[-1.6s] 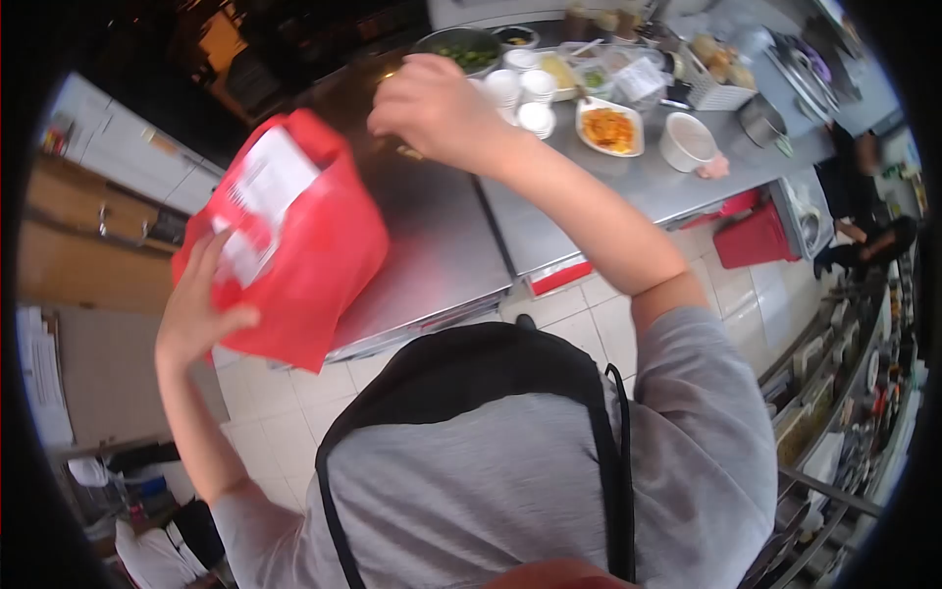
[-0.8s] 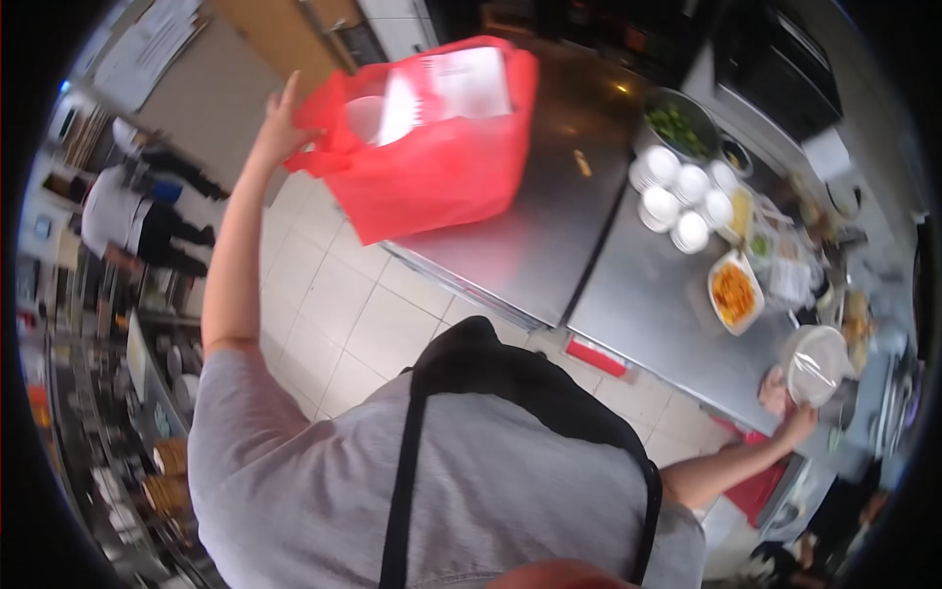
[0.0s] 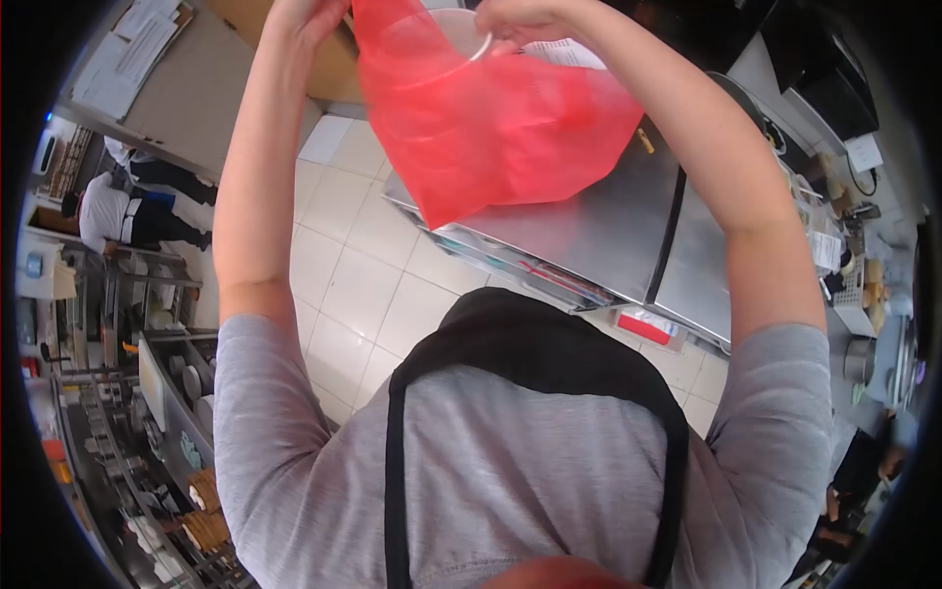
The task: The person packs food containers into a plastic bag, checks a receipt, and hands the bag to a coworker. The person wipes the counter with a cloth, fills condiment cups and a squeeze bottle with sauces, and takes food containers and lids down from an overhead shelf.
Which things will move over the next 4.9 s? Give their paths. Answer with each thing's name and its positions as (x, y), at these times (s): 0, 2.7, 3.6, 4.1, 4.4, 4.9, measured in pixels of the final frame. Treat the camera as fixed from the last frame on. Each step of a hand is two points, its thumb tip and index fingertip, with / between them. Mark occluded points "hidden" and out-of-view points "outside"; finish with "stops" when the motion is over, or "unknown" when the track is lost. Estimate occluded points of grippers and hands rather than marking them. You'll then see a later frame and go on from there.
red plastic bag: (493, 125) (492, 92) (529, 86) (513, 105) stops
round lidded plastic container: (437, 44) (476, 17) hidden hidden hidden hidden
receipt attached to a small clear bag: (826, 250) (826, 250) (826, 250) (829, 253) (844, 267) (786, 281)
left hand: outside outside (740, 80)/(733, 52) (819, 270)/(819, 266) (805, 285)/(804, 280) (783, 285)/(776, 269)
right hand: (485, 35)/(497, 34) outside (916, 255)/(913, 246) (837, 252)/(843, 245) (856, 261)/(855, 256) (812, 264)/(808, 255)

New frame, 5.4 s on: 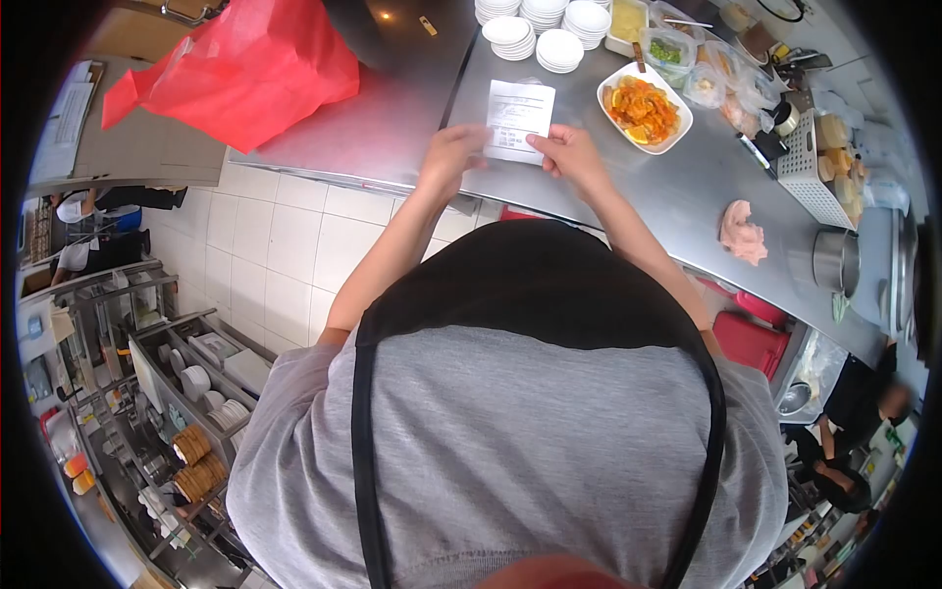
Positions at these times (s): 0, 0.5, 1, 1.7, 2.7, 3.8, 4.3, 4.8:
receipt attached to a small clear bag: (518, 121) (524, 116) (522, 118) (523, 118) (522, 118) (542, 128) (466, 133) (466, 133)
left hand: (484, 129)/(490, 130) (482, 126)/(490, 124) (488, 125)/(494, 127) (484, 128)/(491, 128) (487, 130)/(495, 130) (406, 104)/(411, 105) (195, 127)/(195, 109) (210, 132)/(207, 127)
right hand: (527, 136)/(530, 137) (534, 131)/(529, 130) (533, 135)/(529, 131) (534, 135)/(529, 132) (534, 133)/(531, 132) (562, 94)/(569, 96) (198, 112)/(182, 80) (281, 93)/(275, 88)

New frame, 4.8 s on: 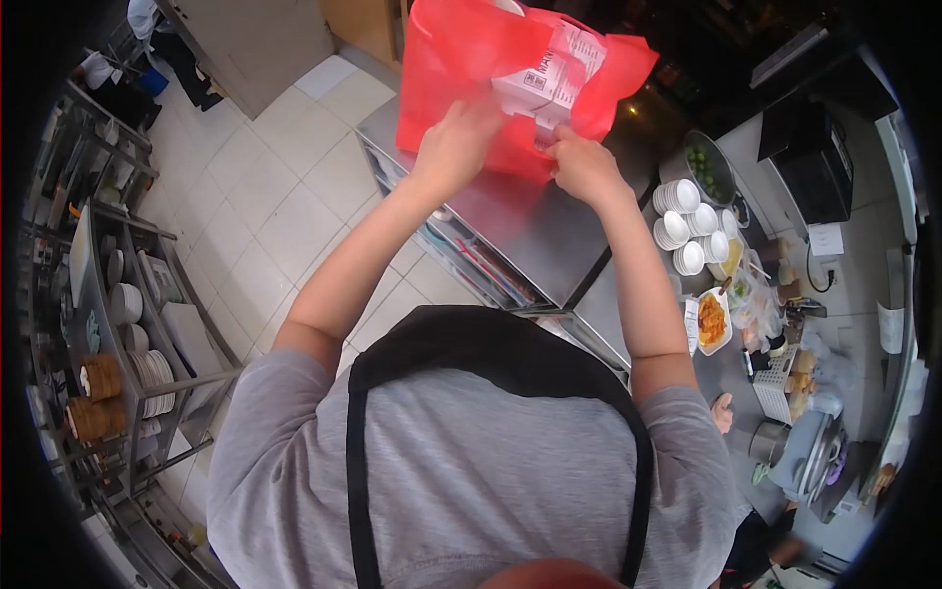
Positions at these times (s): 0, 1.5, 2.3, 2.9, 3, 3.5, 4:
red plastic bag: (508, 88) (519, 82) (528, 117) (527, 111) (525, 109) (531, 101) (517, 86)
left hand: (488, 130)/(491, 121) (462, 131)/(477, 123) (491, 81)/(501, 72) (500, 89)/(495, 87) (485, 91)/(487, 84) (461, 102)/(477, 91) (446, 113)/(460, 106)
right hand: (562, 165)/(551, 149) (502, 106)/(497, 113) (547, 145)/(555, 112) (496, 170)/(496, 134) (501, 160)/(502, 133) (533, 164)/(524, 113) (531, 84)/(510, 75)

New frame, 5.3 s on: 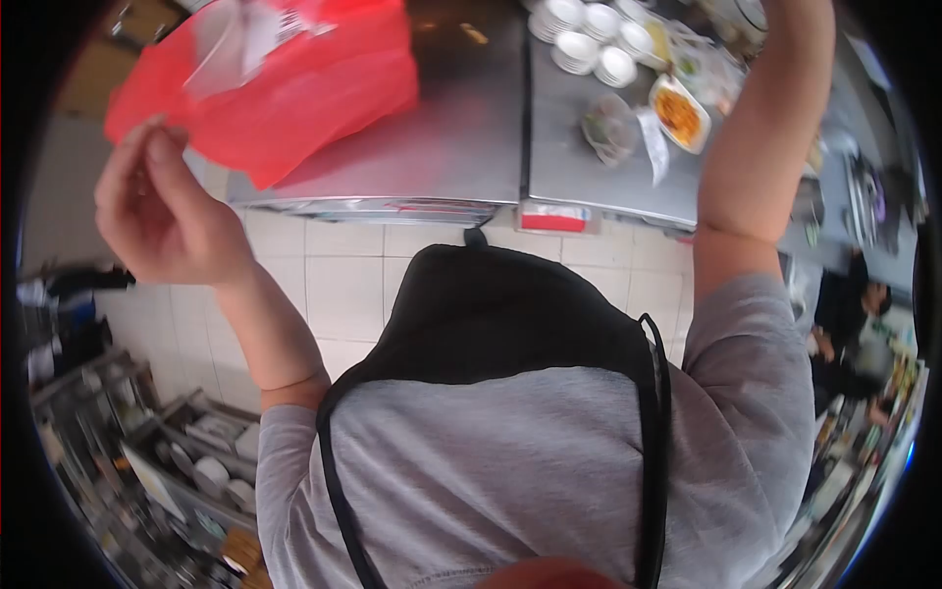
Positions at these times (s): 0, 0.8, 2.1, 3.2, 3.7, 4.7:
red plastic bag: (280, 81) (280, 81) (280, 81) (313, 64) (259, 85) (297, 70)
receipt attached to a small clear bag: (636, 138) (644, 137) (634, 140) outside hidden hidden
left hand: (192, 125)/(180, 118) (627, 136)/(623, 138) (625, 138)/(621, 139) (172, 163)/(173, 143) (204, 145)/(200, 154) (109, 87)/(86, 96)

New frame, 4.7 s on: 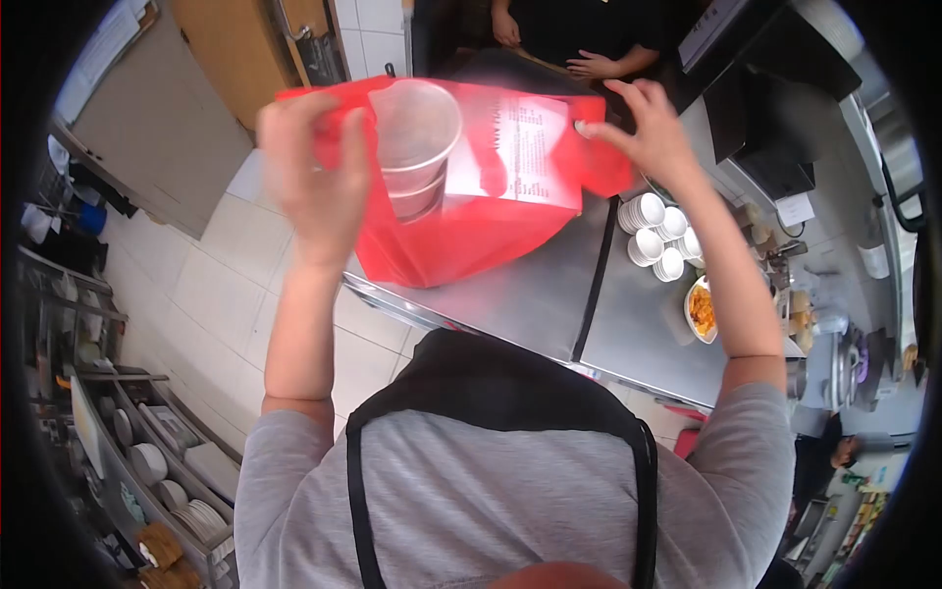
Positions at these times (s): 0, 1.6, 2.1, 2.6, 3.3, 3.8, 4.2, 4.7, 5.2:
red plastic bag: (456, 191) (492, 170) (454, 162) (513, 77) (550, 60) (561, 70) (597, 67) stops
left hand: (363, 115)/(339, 99) outside outside outside outside outside (715, 224)/(710, 218) (690, 298)/(686, 288) (663, 322)/(662, 309)
right hand: (595, 127)/(616, 90) (756, 170)/(728, 152) (610, 270)/(608, 254) (617, 345)/(632, 329) (629, 347)/(637, 331) (624, 352)/(636, 336) (627, 355)/(641, 342) (738, 381)/(746, 374) (743, 358)/(752, 352)

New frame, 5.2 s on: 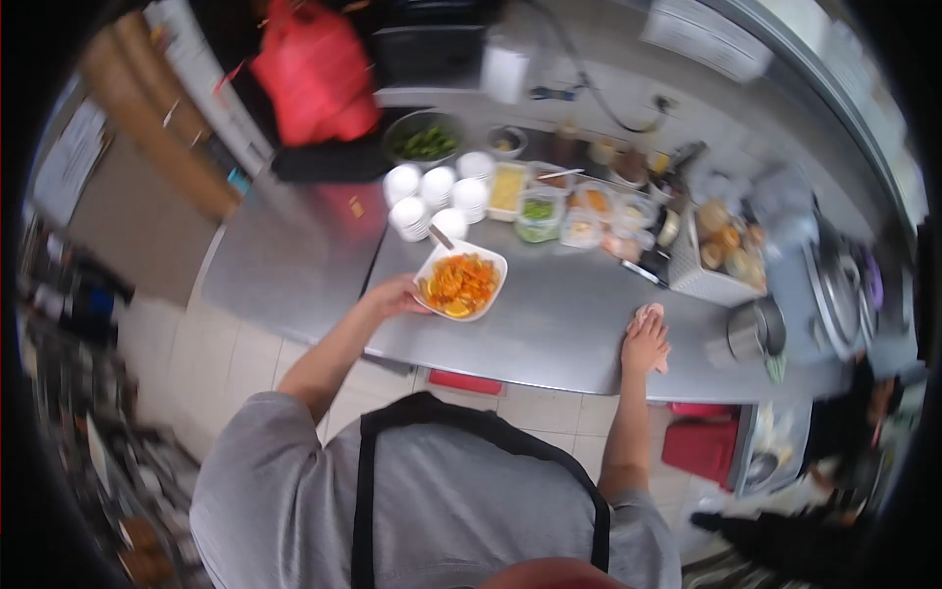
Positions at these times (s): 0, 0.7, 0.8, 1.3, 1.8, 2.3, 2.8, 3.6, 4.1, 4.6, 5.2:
white bowl of orange food: (461, 281) (299, 216) (299, 211) (298, 201) stops
pink cloth: (649, 331) (570, 309) (615, 318) (487, 286) (386, 262) (641, 332) (750, 415) (705, 368) (606, 332) (675, 346) (641, 330)
small flat yellow tag: (355, 206) (355, 206) (355, 206) (354, 203) (386, 235) (428, 277) (466, 266) (545, 245) (539, 258) stops
left hand: (417, 289)/(431, 276) (291, 233)/(293, 229) (291, 229)/(293, 229) (358, 199)/(350, 192) (358, 215)/(354, 207) (437, 260)/(436, 250) (526, 250)/(518, 246) (542, 264)/(539, 257) (574, 105)/(568, 111) (652, 32)/(661, 31) (658, 37)/(665, 38)
right hand: (632, 318)/(648, 306) (595, 306)/(592, 301) (634, 312)/(635, 310) (457, 310)/(467, 282) (373, 282)/(374, 251) (636, 344)/(657, 331) (752, 404)/(749, 404) (711, 357)/(724, 350) (587, 349)/(597, 326) (672, 348)/(686, 332) (623, 330)/(644, 309)

